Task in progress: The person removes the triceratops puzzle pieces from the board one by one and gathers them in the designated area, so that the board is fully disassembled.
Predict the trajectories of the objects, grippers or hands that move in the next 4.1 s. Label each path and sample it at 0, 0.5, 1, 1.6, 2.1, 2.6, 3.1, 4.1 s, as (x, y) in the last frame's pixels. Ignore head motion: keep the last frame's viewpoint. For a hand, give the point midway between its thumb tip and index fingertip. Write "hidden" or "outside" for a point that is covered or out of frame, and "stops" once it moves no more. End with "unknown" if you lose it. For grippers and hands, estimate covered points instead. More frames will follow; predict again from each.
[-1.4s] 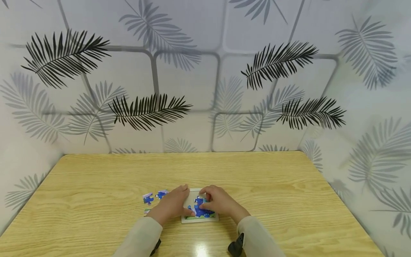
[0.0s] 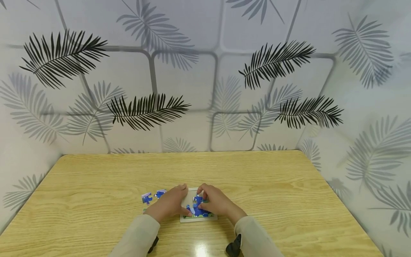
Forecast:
blue puzzle piece with white spots: (198, 201) (198, 202) (200, 201) (218, 193) (223, 193) (223, 195) (223, 195) hidden
right hand: (200, 194) (200, 194) (201, 191) (219, 183) (224, 184) (224, 185) (224, 185) (212, 188)

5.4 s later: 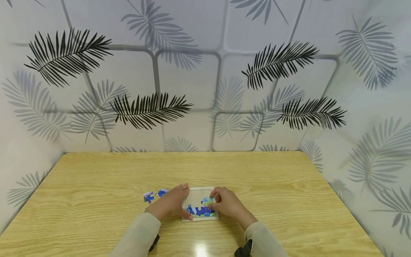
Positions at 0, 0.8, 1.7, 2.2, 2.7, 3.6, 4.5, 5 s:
light blue and green puzzle piece: (209, 202) (209, 201) (208, 203) (210, 202) (222, 197) (238, 196) stops
right hand: (210, 196) (210, 195) (212, 193) (213, 190) (224, 188) (239, 187) (238, 187) (234, 186)

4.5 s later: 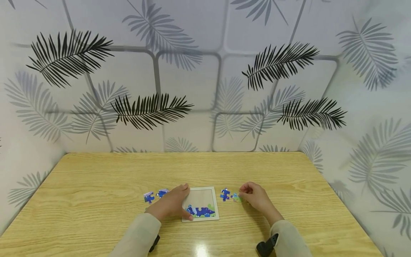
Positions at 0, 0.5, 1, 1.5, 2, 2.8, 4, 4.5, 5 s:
green and blue corner puzzle piece: (190, 211) (190, 211) (190, 211) (190, 211) (190, 210) (190, 210) (191, 207) (216, 198) (243, 194)
right hand: (239, 187) (234, 186) (212, 193) (194, 201) (193, 204) (194, 205) (195, 196) (218, 188) (243, 185)

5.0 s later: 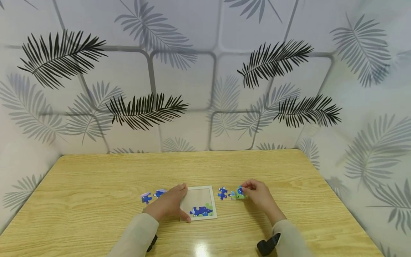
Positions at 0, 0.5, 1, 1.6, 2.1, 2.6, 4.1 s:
right hand: (240, 183) (247, 186) (247, 186) (245, 184) (228, 185) (208, 194) (200, 205)

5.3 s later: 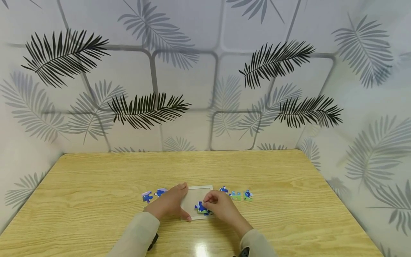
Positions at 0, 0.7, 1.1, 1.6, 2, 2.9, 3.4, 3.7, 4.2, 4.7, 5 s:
dark blue edge puzzle piece: (202, 208) (228, 205) (230, 207) stops
right hand: (205, 197) (228, 196) (231, 197) (231, 198) (231, 198) (209, 200) (208, 202) (208, 202) (209, 199) (211, 196) (215, 195)

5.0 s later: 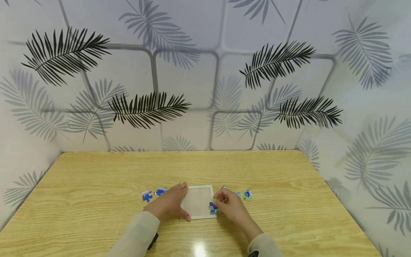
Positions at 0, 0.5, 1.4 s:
puzzle piece with blue tail on green: (214, 208) (231, 206) hidden
right hand: (214, 195) (230, 194) unknown

